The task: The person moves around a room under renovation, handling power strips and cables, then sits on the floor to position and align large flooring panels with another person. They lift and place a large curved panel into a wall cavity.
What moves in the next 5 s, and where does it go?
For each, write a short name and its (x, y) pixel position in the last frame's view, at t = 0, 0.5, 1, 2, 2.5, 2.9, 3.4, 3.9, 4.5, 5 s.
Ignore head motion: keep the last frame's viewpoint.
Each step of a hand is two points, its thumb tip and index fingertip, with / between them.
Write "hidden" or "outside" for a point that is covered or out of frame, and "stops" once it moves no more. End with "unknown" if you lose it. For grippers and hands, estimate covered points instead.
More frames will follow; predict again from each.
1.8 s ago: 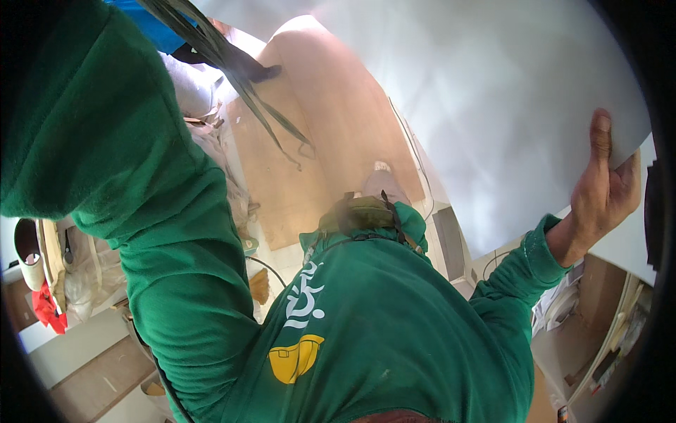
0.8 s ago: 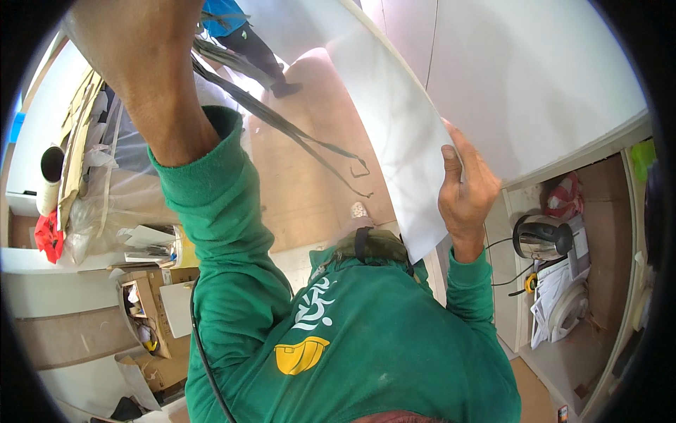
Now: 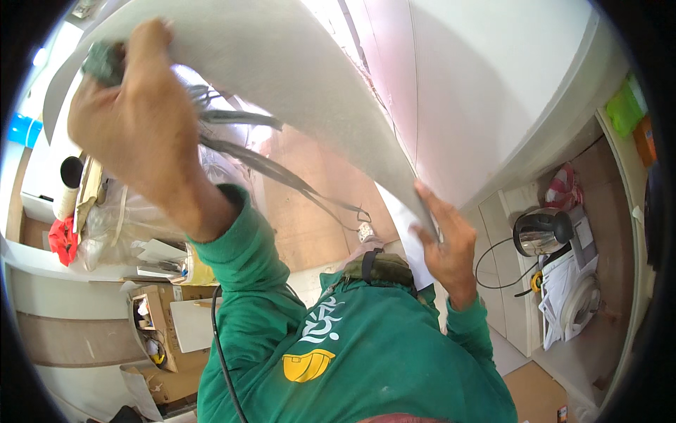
large grey and white laminate sheet: (285, 74) (258, 124) (273, 119) (291, 159) (300, 179) (303, 188) (302, 198) (297, 205) (292, 215) (289, 212)
bunch of dark green straps: (241, 153) (59, 151) (194, 212) (271, 274) hidden hidden hidden hidden hidden hidden
left hand: (154, 30)/(157, 58) (87, 118)/(103, 136) (157, 175)/(166, 196) (235, 256)/(239, 259) (245, 277)/(249, 280) (257, 292)/(260, 293) (257, 305)/(261, 304) (257, 313)/(261, 310) (254, 327)/(256, 326) (251, 337)/(253, 335)
right hand: (426, 219)/(429, 189) (427, 279)/(403, 301) (415, 258)/(409, 258) (418, 266)/(417, 265) (411, 272)/(409, 270) (412, 275)/(410, 273) (408, 284)/(408, 284) (406, 291)/(405, 292) (404, 303)/(402, 305) (403, 310)/(403, 311)

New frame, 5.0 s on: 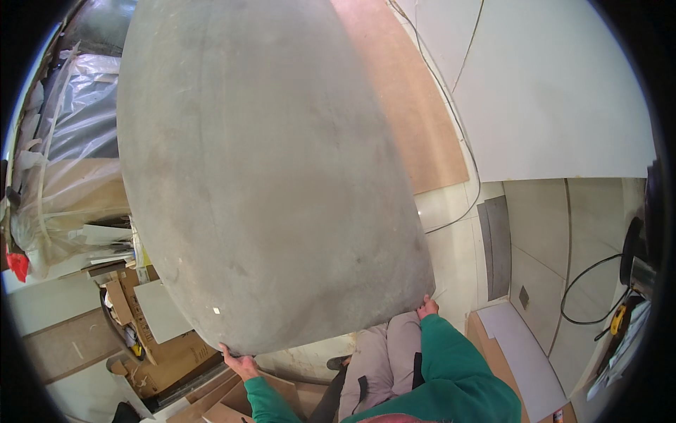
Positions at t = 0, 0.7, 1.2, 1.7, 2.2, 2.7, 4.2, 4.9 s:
large grey and white laminate sheet: (264, 153) (323, 142) (337, 125) (328, 118) (332, 127) (322, 138) (329, 152) (325, 118)
bunch of dark green straps: hidden hidden (310, 275) (299, 266) (283, 262) (287, 268) (298, 284) (302, 285)
left hand: (220, 344)/(225, 336) (247, 306)/(254, 298) (264, 263)/(269, 258) (275, 250)/(278, 248) (289, 247)/(288, 241) (315, 235)/(318, 235) (342, 258)/(348, 257) (326, 252)/(330, 256)
right hand: (426, 294)/(424, 293) (456, 266)/(453, 263) (460, 238)/(461, 237) (442, 236)/(442, 234) (450, 225)/(444, 227) (455, 223)/(448, 226) (488, 224)/(487, 224) (456, 219)/(456, 219)

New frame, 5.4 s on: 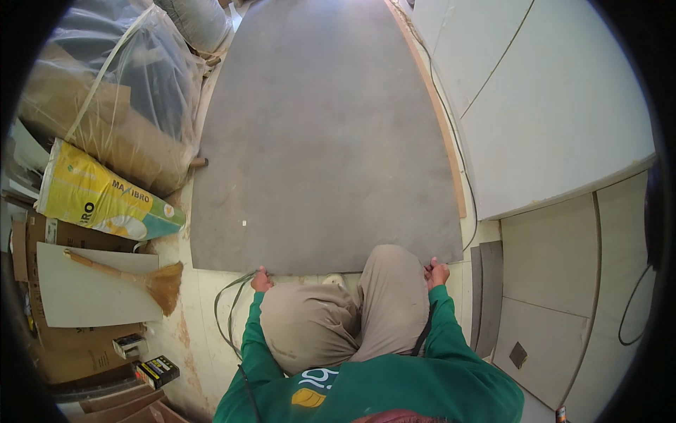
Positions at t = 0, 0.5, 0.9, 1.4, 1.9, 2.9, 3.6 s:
large grey and white laminate sheet: (322, 116) (330, 120) (347, 142) (345, 143) (344, 144) (178, 86) (178, 86)
bunch of dark green straps: (226, 298) (227, 298) (223, 295) (219, 300) (222, 301) (185, 394) hidden
left hand: (264, 264)/(268, 271) (265, 265)/(269, 271) (262, 270)/(265, 276) (261, 269)/(263, 276) (264, 270)/(266, 276) (178, 385)/(184, 384) unknown
right hand: (433, 258)/(434, 263) (432, 259)/(432, 263) (429, 258)/(429, 262) (431, 254)/(430, 258) (430, 256)/(428, 258) (313, 397)/(293, 279) unknown

